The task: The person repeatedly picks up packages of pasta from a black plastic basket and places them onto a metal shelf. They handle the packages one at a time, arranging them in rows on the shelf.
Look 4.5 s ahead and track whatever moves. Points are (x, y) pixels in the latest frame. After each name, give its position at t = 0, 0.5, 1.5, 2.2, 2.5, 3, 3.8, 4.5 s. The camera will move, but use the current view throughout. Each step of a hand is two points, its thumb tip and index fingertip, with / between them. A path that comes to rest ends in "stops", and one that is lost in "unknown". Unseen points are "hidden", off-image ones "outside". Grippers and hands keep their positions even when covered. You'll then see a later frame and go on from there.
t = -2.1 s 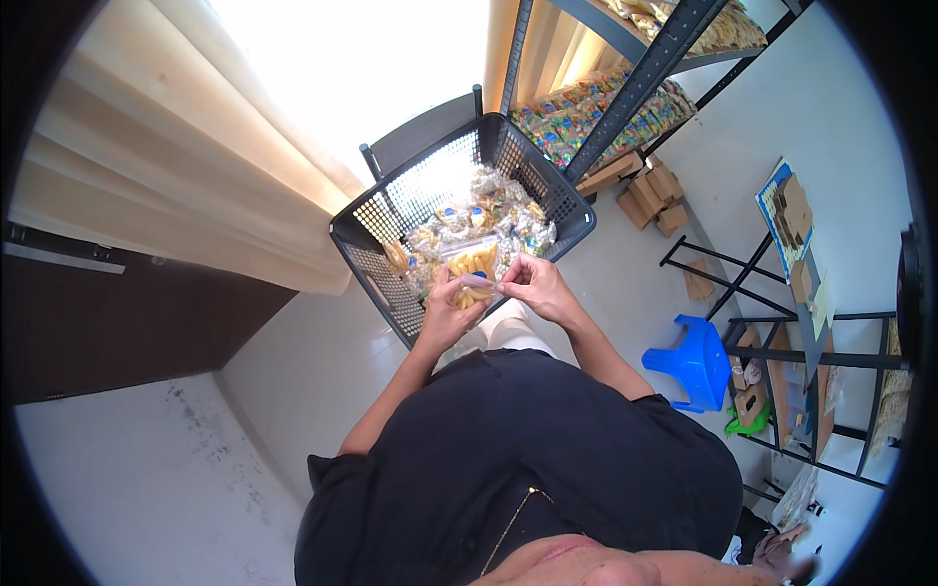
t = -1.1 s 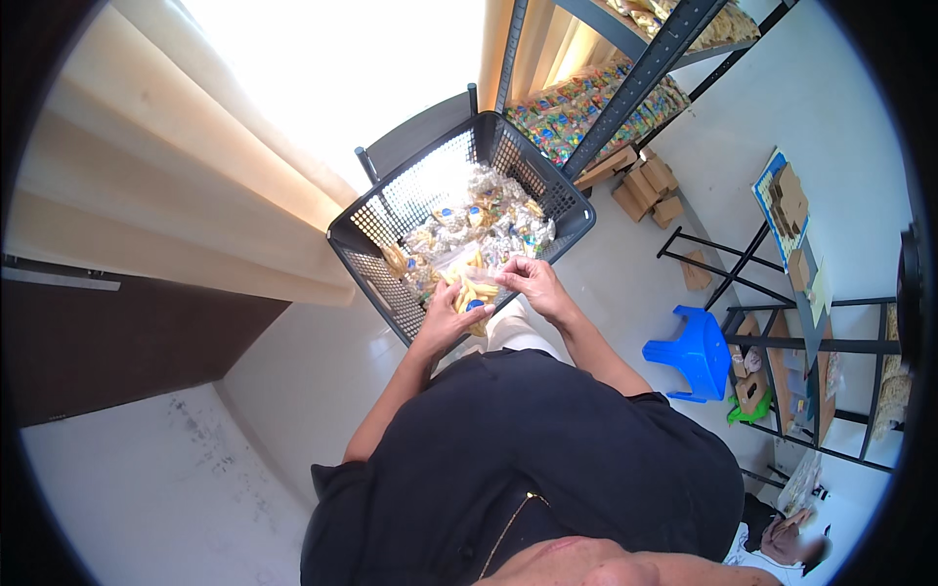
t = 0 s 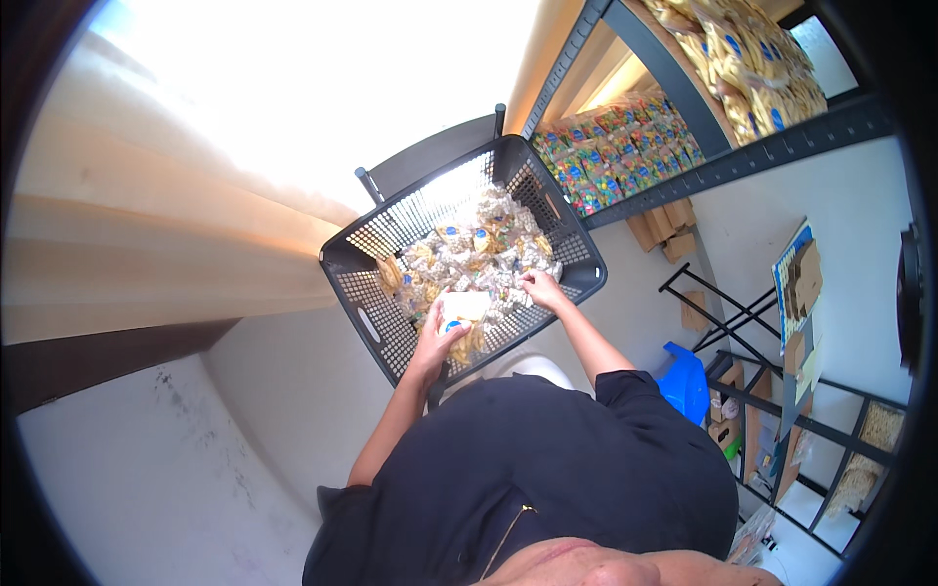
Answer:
clear pasta bag with blue label: (481, 239) (481, 239) (457, 299) (470, 314) (474, 306) (489, 318) (522, 343) (608, 345)
clear pasta bag with blue label: (462, 321) (444, 302) (437, 296) (451, 313) (453, 298) (489, 309) (502, 373) (593, 380)
small white scrap: hidden hidden hidden hidden hidden (556, 279) (610, 334) (712, 347)
left hand: (468, 327)/(452, 295) (448, 303)/(440, 290) (439, 301)/(442, 291) (453, 318)/(454, 309) (457, 307)/(459, 296) (493, 326)/(489, 297) (508, 390)/(507, 344) (600, 394)/(603, 352)
right hand: (518, 282)/(520, 281) (489, 265)/(491, 264) (466, 309)/(464, 307) (494, 237)/(498, 238) (504, 248)/(507, 251) (559, 277)/(556, 273) (617, 334)/(618, 331) (715, 355)/(714, 347)

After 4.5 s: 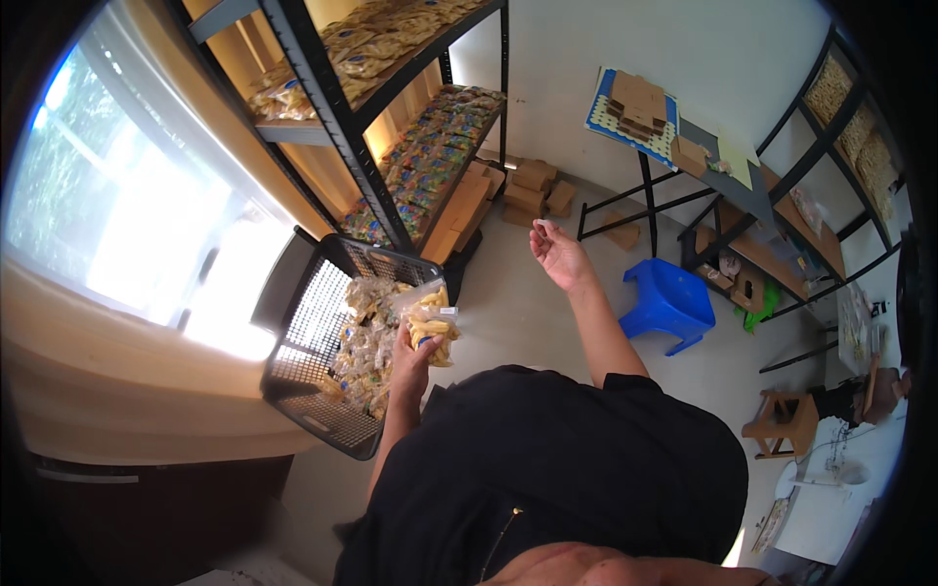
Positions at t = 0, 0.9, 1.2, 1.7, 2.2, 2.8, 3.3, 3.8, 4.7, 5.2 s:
clear pasta bag with blue label: (425, 300) (484, 272) (448, 293) hidden hidden hidden hidden hidden hidden hidden
clear pasta bag with blue label: (431, 333) (494, 302) (456, 320) (438, 347) (415, 383) (355, 406) (350, 404) (362, 395) (364, 390) (420, 357)
small white scrap: (541, 223) (539, 234) (488, 267) (483, 275) (467, 276) (440, 258) (439, 261) (444, 257) (538, 307) (525, 302)
left hand: (439, 337)/(425, 308) (503, 303)/(489, 280) (465, 324)/(450, 305) (441, 349)/(426, 339) (418, 385)/(405, 376) (355, 409)/(349, 402) (352, 407)/(346, 400) (366, 397)/(356, 390) (365, 395)/(356, 385) (407, 368)/(412, 345)
right hand: (550, 225)/(544, 222) (548, 227)/(548, 227) (488, 261)/(487, 260) (480, 273)/(480, 272) (465, 272)/(465, 269) (437, 260)/(438, 258) (435, 262)/(436, 257) (441, 257)/(440, 255) (536, 309)/(535, 305) (523, 303)/(520, 299)

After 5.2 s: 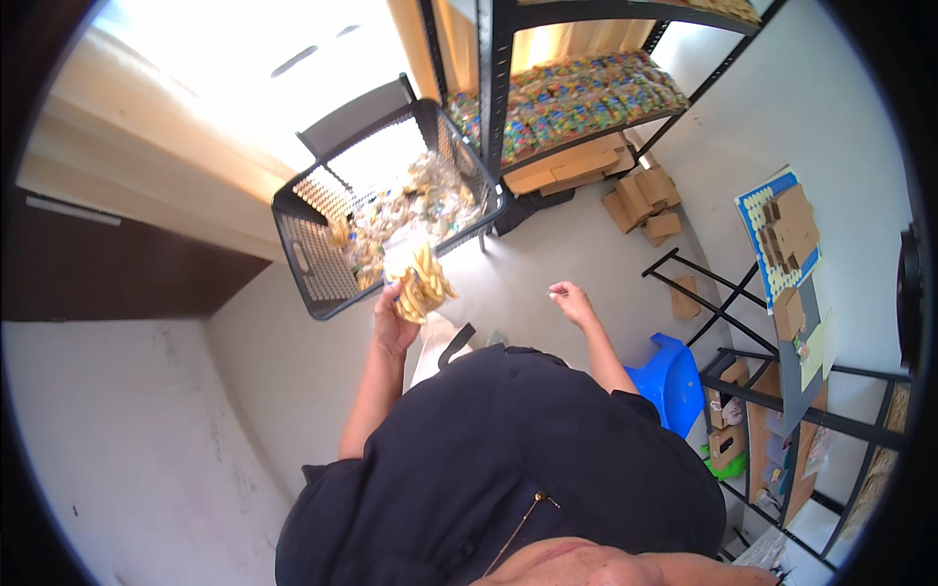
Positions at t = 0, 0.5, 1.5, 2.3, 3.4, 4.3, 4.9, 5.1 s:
clear pasta bag with blue label: hidden (517, 253) (570, 266) (561, 262) (529, 274) (651, 104) outside outside
clear pasta bag with blue label: (416, 280) (496, 266) (527, 266) (528, 288) (504, 301) (557, 142) (580, 94) (587, 86)
left hand: (396, 282)/(419, 263) (485, 264)/(501, 260) (531, 269)/(538, 260) (539, 303)/(539, 282) (516, 317)/(514, 295) (560, 141)/(566, 145) (574, 91)/(577, 89) (584, 86)/(584, 84)
right hand: (550, 295)/(552, 289) (520, 288)/(523, 266) (569, 288)/(576, 272) (570, 285)/(568, 264) (539, 295)/(537, 277) (663, 126)/(671, 115) outside outside

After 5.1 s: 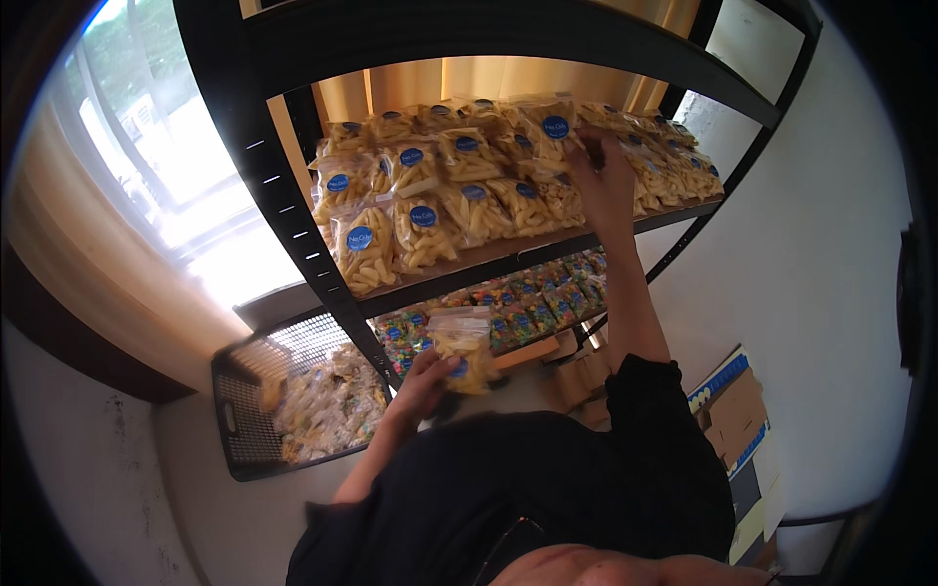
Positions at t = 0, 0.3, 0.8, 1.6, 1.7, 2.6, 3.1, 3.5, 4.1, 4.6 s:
clear pasta bag with blue label: (550, 129) (513, 145) (518, 147) (518, 147) (518, 147) (518, 147) (518, 147) (518, 147) hidden hidden
clear pasta bag with blue label: hidden hidden (461, 284) (555, 131) (548, 134) (531, 135) (531, 135) (531, 135) hidden hidden
clear pasta bag with blue label: (463, 352) (462, 354) (472, 327) (497, 313) (495, 312) (603, 138) (600, 133) hidden hidden hidden
left hand: (453, 359)/(466, 342) (455, 364)/(463, 345) (470, 347)/(478, 312) (503, 351)/(501, 296) (504, 351)/(498, 294) (558, 334)/(551, 269) (527, 375)/(527, 354) (491, 407)/(489, 383) (313, 473)/(309, 456) (303, 473)/(301, 458)
right hand: (570, 148)/(578, 141) (536, 145)/(544, 135) (500, 352)/(503, 306) (571, 132)/(586, 128) (563, 134)/(579, 130) (613, 143)/(628, 120) (611, 116)/(612, 107) (635, 143)/(639, 132) (397, 388)/(392, 385) (399, 410)/(394, 396)

